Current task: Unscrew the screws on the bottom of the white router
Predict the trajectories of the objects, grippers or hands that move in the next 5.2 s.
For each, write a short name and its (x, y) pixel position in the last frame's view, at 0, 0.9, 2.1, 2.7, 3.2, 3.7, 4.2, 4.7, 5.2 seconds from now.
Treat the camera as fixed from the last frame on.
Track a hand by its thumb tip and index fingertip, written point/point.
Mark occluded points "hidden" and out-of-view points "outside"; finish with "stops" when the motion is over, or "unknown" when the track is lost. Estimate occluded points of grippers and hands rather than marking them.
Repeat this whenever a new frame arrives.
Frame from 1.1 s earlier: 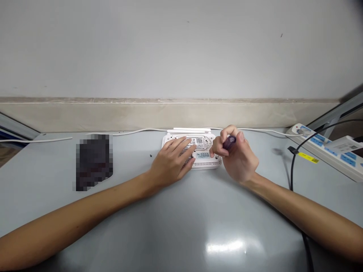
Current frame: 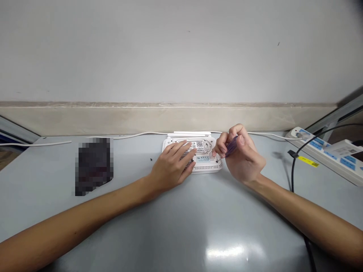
purple-handled screwdriver with red collar: (228, 150) (226, 147) (233, 145) (243, 145) (233, 154) (230, 157) (232, 157) (227, 162) (230, 166)
left hand: (192, 164)/(197, 152) (192, 164)/(198, 152) (192, 164)/(198, 152) (199, 169)/(204, 167) (211, 182)/(207, 194) (204, 181)/(196, 194) (164, 142)/(164, 151) (151, 151)/(147, 155) (151, 152)/(150, 155)
right hand: (237, 136)/(236, 142) (234, 136)/(228, 143) (243, 126)/(234, 148) (267, 115)/(255, 145) (252, 128)/(244, 158) (244, 133)/(241, 161) (238, 139)/(237, 162) (228, 153)/(234, 171) (230, 155)/(233, 173)

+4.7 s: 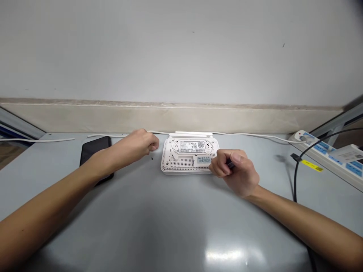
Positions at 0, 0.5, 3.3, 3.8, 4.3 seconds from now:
purple-handled screwdriver with red collar: (229, 163) (231, 167) (169, 147) (166, 182) outside
right hand: (229, 154)/(235, 172) (231, 156)/(234, 175) (160, 128)/(165, 153) (162, 150)/(165, 166) outside/(162, 271)

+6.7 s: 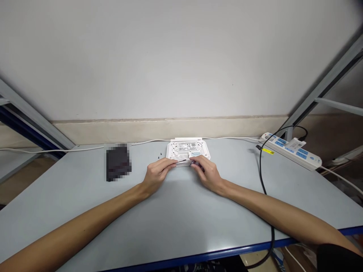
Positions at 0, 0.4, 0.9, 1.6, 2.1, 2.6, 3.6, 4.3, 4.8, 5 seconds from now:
purple-handled screwdriver with red collar: (192, 162) (192, 160) (192, 164) (187, 169) stops
left hand: (174, 167)/(179, 165) (173, 168)/(180, 165) (170, 168)/(181, 167) (178, 169)/(178, 169) (179, 172)/(182, 170) stops
right hand: (194, 166)/(190, 162) (195, 164)/(194, 159) (194, 167)/(194, 162) (192, 172)/(190, 171) (191, 174)/(190, 172) (191, 173)/(189, 172) (191, 174)/(189, 173) (191, 175)/(189, 173) stops

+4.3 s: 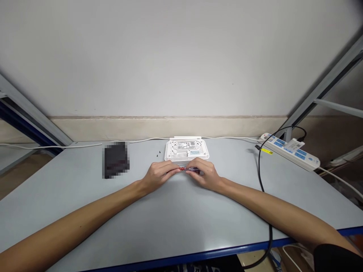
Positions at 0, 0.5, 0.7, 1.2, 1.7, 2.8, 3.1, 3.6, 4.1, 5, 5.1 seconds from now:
purple-handled screwdriver with red collar: (185, 169) (185, 169) (185, 168) (185, 169) (189, 166) (189, 166) (189, 166) (187, 167) (184, 167) (177, 165) (175, 164)
left hand: (178, 171)/(181, 170) (177, 171)/(180, 170) (177, 171)/(181, 169) (178, 171)/(181, 170) (173, 164)/(174, 156) (174, 170)/(179, 155) (176, 172)/(180, 155) (179, 172)/(183, 167) (179, 173)/(180, 169) (176, 168)/(178, 164) (175, 167)/(174, 160)
right hand: (189, 172)/(187, 171) (188, 172)/(186, 169) (188, 172)/(185, 169) (187, 173)/(184, 169) (191, 169)/(185, 163) (189, 169)/(184, 164) (189, 170)/(185, 165) (189, 171)/(189, 167) (192, 166)/(189, 165) (193, 164)/(196, 173) (191, 165)/(197, 175)

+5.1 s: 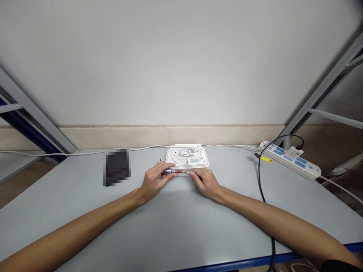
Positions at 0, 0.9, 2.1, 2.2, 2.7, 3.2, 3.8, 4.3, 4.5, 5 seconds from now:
purple-handled screwdriver with red collar: (175, 172) (163, 138) (168, 152) (167, 152) (165, 152) (168, 151) stops
left hand: (175, 175)/(175, 168) (168, 140)/(162, 135) (169, 143)/(174, 141) (167, 140)/(172, 143) (167, 144)/(161, 151) (167, 136)/(172, 148) (173, 148)/(170, 141) (167, 147)/(171, 143) (170, 148)/(170, 142) (170, 150)/(173, 145)
right hand: (192, 173)/(198, 183) (187, 176)/(193, 184) (200, 162)/(196, 164) (200, 162)/(195, 159) (196, 165)/(192, 160) stops

